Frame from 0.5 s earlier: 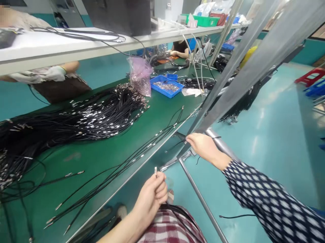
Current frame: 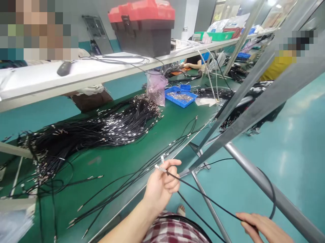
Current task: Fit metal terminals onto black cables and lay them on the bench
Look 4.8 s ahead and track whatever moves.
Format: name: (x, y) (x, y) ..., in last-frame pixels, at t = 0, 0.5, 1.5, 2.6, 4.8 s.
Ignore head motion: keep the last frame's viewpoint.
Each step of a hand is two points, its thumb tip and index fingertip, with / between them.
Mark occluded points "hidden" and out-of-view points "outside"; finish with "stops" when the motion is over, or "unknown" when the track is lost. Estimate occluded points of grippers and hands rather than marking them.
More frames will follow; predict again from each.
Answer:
black cable with metal terminals: (236, 217) (230, 217) (254, 239) (250, 226) outside
left hand: (169, 161)/(179, 164) (163, 162)/(175, 166) (181, 184)/(183, 186) (188, 189)/(189, 191) (197, 184)/(200, 192)

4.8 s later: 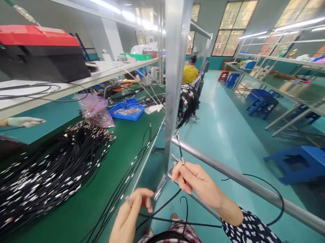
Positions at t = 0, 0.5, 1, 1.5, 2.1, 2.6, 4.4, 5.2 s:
black cable with metal terminals: (196, 224) outside outside (168, 230) (172, 226) (169, 230) (163, 233) outside
left hand: (144, 195)/(153, 199) (145, 186)/(150, 184) (155, 188)/(160, 195) (158, 203)/(158, 203) (154, 213)/(156, 206) (152, 198)/(145, 194) (124, 204)/(138, 198) (156, 214)/(158, 202)
right hand: (178, 168)/(171, 183) (154, 207)/(159, 226) (158, 205)/(161, 213) (152, 183)/(162, 195) (153, 187)/(162, 200) (149, 198)/(154, 205) (208, 126)/(214, 130) (152, 194)/(167, 202)

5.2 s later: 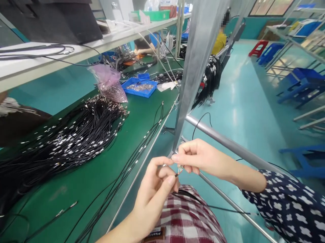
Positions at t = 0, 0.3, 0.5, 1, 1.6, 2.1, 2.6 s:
black cable with metal terminals: (208, 206) (200, 202) (200, 204) (208, 231) outside (287, 231) (239, 163)
left hand: (173, 176)/(175, 167) (166, 187)/(174, 169) (164, 188)/(177, 174) (168, 187)/(168, 181) unknown
right hand: (170, 159)/(184, 169) (167, 159)/(178, 173) (166, 160)/(176, 176) (167, 168)/(178, 180) (237, 151)/(231, 178) unknown

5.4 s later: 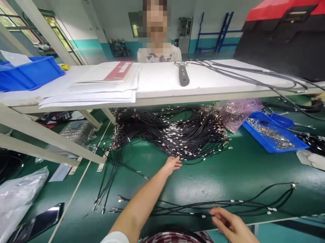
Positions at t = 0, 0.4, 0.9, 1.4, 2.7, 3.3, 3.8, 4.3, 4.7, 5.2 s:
black cable with metal terminals: (180, 161) (204, 195) (213, 199) (214, 211) (224, 167) (222, 182) (217, 188) (214, 185) (206, 197) (203, 212)
left hand: (180, 157)/(180, 158) (195, 183)/(193, 188) outside/(234, 239) (168, 142)/(174, 147) (202, 199)/(204, 202) (210, 200)/(215, 211) (206, 195)/(216, 217) (206, 198)/(211, 220) (192, 160)/(191, 153) (207, 176)/(202, 184)
right hand: (212, 219)/(209, 216) (213, 163)/(205, 165) (198, 167)/(200, 171) (232, 219)/(228, 225) (216, 173)/(216, 185) (219, 188)/(220, 198) (215, 189)/(217, 203) (212, 189)/(216, 203) (196, 205)/(202, 228) (209, 195)/(203, 197)

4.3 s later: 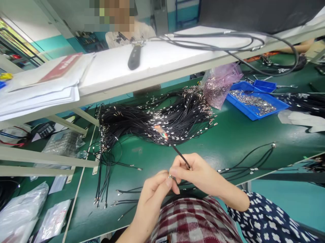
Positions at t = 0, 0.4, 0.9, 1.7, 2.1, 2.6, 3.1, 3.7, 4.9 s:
black cable with metal terminals: (187, 164) (184, 176) (171, 191) (168, 195) (179, 187) (199, 186) (206, 176) hidden hidden
black cable with metal terminals: hidden hidden hidden hidden hidden hidden hidden (174, 143) (186, 181)
left hand: (172, 179)/(178, 196) (145, 149)/(149, 141) (164, 160)/(164, 168) (172, 175)/(171, 176) (155, 169)/(155, 168) (92, 198)/(98, 198) (152, 158)/(152, 160) (169, 149)/(169, 151) (162, 150)/(167, 154)
right hand: (169, 170)/(177, 181) (166, 186)/(175, 203) (167, 177)/(164, 179) (170, 181)/(169, 185) (183, 169)/(178, 169) unknown

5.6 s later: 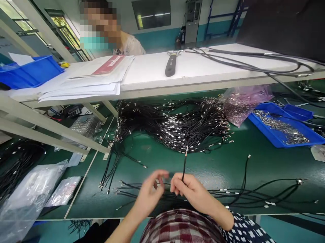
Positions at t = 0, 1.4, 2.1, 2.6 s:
black cable with metal terminals: (203, 202) (204, 205) (199, 199) (189, 194)
left hand: (165, 186)/(170, 177) (188, 190)/(191, 209) (174, 167)/(171, 180) (186, 165)/(192, 171)
right hand: (173, 179)/(172, 194) (185, 184)/(190, 197) (225, 162)/(225, 167) (188, 196)/(192, 197)

